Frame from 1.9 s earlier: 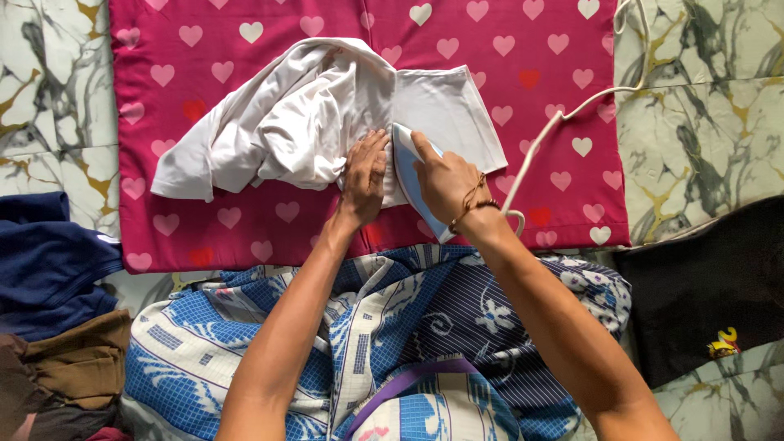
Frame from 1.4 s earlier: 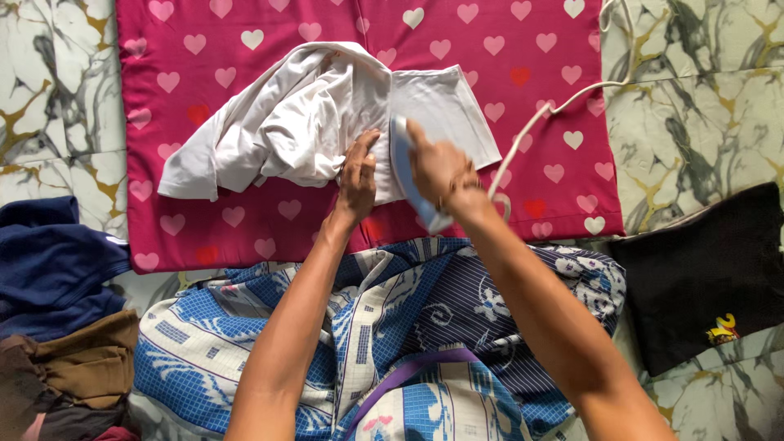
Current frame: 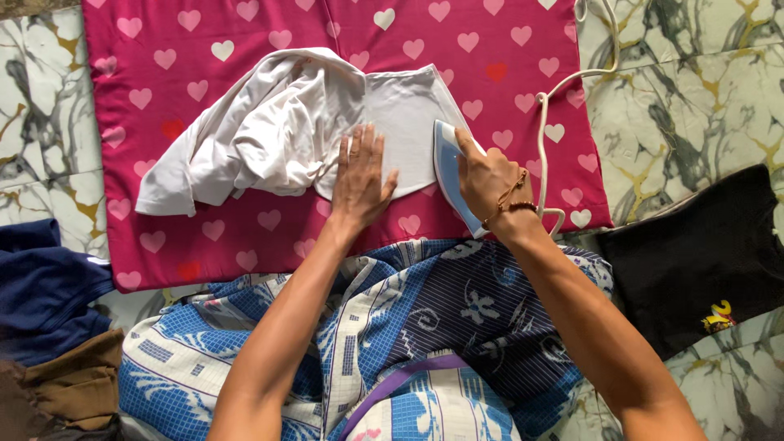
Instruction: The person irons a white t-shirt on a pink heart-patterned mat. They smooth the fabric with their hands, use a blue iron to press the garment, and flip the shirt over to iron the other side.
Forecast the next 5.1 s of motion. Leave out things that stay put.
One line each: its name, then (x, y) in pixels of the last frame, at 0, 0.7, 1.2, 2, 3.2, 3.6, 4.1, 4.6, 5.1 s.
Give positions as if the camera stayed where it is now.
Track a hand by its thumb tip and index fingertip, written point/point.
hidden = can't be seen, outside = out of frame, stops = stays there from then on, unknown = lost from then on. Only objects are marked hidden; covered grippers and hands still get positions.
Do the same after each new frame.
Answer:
blue and white iron: (461, 178) (437, 161) (422, 174) (400, 153) (470, 171) (451, 190) (432, 173) (417, 162) (399, 148)
left hand: (394, 174)/(378, 135) (398, 184)/(379, 142) (381, 176)/(369, 144) (361, 155)/(365, 140) (403, 177)/(386, 135) (392, 180)/(377, 141) (389, 176)/(371, 142) (381, 169)/(365, 137) (368, 166)/(359, 135)
right hand: (462, 153)/(459, 128) (437, 134)/(433, 111) (413, 156)/(409, 129) (394, 129)/(391, 103) (473, 149)/(475, 122) (447, 173)/(442, 143) (425, 148)/(421, 119) (407, 137)/(401, 108) (389, 122)/(386, 90)

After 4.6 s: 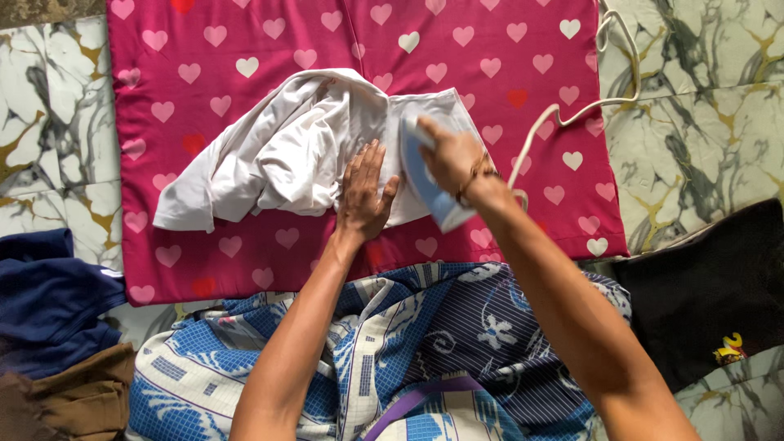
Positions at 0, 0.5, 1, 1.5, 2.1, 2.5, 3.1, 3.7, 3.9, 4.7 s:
blue and white iron: (432, 173) (413, 158) (407, 172) (421, 223) (477, 218) (481, 195) (461, 165) (474, 189) (465, 176) (419, 143)
left hand: (396, 178)/(381, 146) (384, 175)/(375, 144) (376, 173)/(371, 143) (384, 171)/(371, 144) (409, 195)/(391, 157) (408, 199)/(393, 159) (404, 197)/(389, 157) (400, 196)/(385, 156) (400, 195)/(385, 156) (376, 188)/(371, 164)
right hand: (424, 147)/(419, 119) (406, 133)/(404, 101) (409, 147)/(405, 125) (422, 221)/(410, 176) (466, 191)/(460, 162) (470, 163)/(470, 136) (459, 136)/(457, 109) (470, 164)/(468, 134) (459, 154)/(458, 123) (416, 113)/(406, 87)

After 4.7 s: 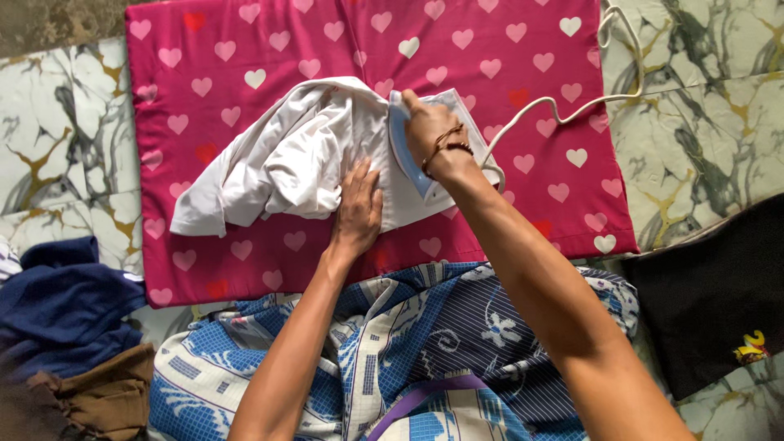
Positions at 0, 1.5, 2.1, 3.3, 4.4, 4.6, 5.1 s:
white t-shirt: (331, 159) (363, 189) (360, 184) (393, 193) (278, 148) (276, 146) (306, 145)
blue and white iron: (414, 145) (589, 151) stops
left hand: (380, 191)/(375, 169) (337, 194)/(318, 189) (422, 100)/(436, 116) (381, 168)/(378, 156) (356, 216)/(370, 186) (360, 212)/(365, 197) (418, 197)/(423, 189)
right hand: (415, 118)/(405, 95) (502, 158)/(491, 169) (383, 247)/(396, 192) (480, 168)/(479, 160) (424, 157)/(433, 156) (429, 151)/(437, 146) (482, 116)/(494, 110)

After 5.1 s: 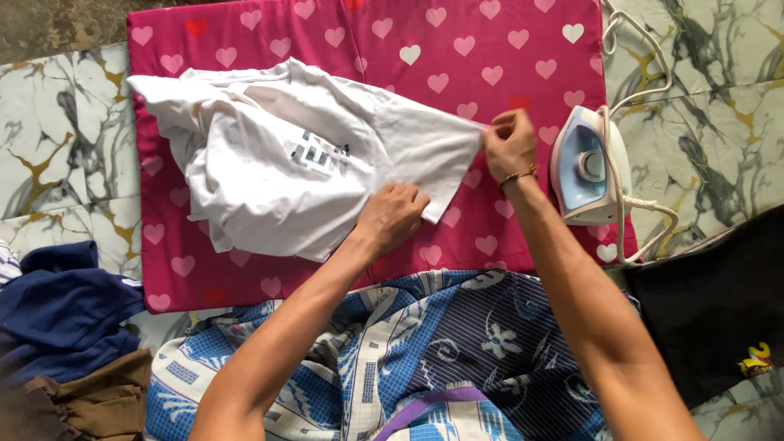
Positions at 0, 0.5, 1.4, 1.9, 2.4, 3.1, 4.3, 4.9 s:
blue and white iron: (589, 167) (589, 167) (571, 166) (434, 173) (408, 151) (395, 186) (386, 207) (388, 209)
left hand: (416, 212)/(421, 204) (361, 220)/(368, 199) (526, 215)/(522, 197) (383, 189)/(359, 148) (379, 205)/(344, 159) (366, 194)/(347, 157) (356, 188)/(347, 159) (354, 188)/(345, 160)
right hand: (483, 129)/(495, 123) (461, 148)/(486, 128) (572, 160)/(601, 125) (442, 171)/(429, 133) (413, 142)/(406, 104) (398, 175)/(393, 140) (400, 203)/(381, 163) (400, 205)/(379, 163)

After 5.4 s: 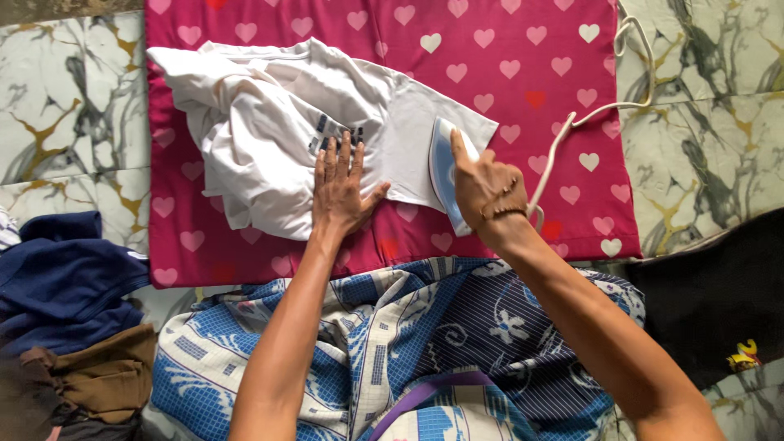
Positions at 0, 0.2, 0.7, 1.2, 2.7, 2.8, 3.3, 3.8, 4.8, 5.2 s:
blue and white iron: (456, 175) (466, 160) (476, 174) (456, 173) (405, 138) (406, 163) (397, 173) (400, 176) (412, 145) (405, 132)
left hand: (389, 187)/(360, 144) (390, 187)/(358, 142) (389, 184)/(363, 140) (388, 183)/(363, 140) (370, 172)/(364, 147) (369, 171)/(363, 148) (366, 170)/(362, 147) (368, 171)/(364, 146) (370, 175)/(361, 147) (375, 179)/(361, 148)
right hand: (469, 165)/(458, 125) (483, 145)/(475, 109) (488, 159)/(484, 124) (459, 164)/(456, 128) (418, 128)/(407, 82) (416, 147)/(409, 114) (408, 161)/(402, 116) (410, 162)/(403, 126) (423, 131)/(414, 98) (420, 111)/(406, 75)

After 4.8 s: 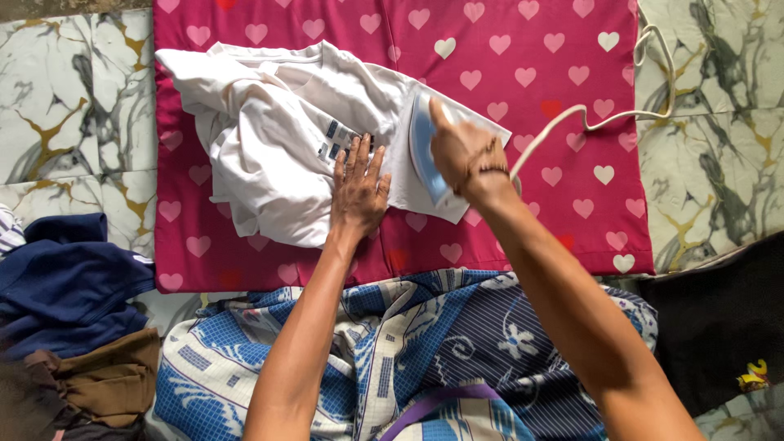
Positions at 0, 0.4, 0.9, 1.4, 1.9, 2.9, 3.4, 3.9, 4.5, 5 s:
white t-shirt: (321, 140) (321, 140) (321, 140) (321, 140) (321, 140) (321, 140) (321, 140) (321, 140) (326, 141) (360, 223)
blue and white iron: (436, 148) (429, 134) (488, 158) (509, 179) (501, 181) (453, 135) (493, 199) (596, 181) stops
left hand: (389, 176)/(381, 147) (395, 180)/(381, 149) (400, 185)/(380, 147) (400, 185)/(382, 147) (402, 186)/(383, 147) (400, 188)/(382, 150) (407, 213)/(395, 167) (370, 217)/(371, 175) (336, 207)/(335, 200) (404, 190)/(372, 166)
right hand: (448, 134)/(440, 98) (446, 112)/(432, 75) (503, 137)/(498, 105) (523, 160)/(517, 128) (507, 170)/(511, 135) (451, 111)/(451, 73) (513, 185)/(493, 150) (481, 197)/(492, 170) (469, 208)/(472, 202) (500, 193)/(494, 200)

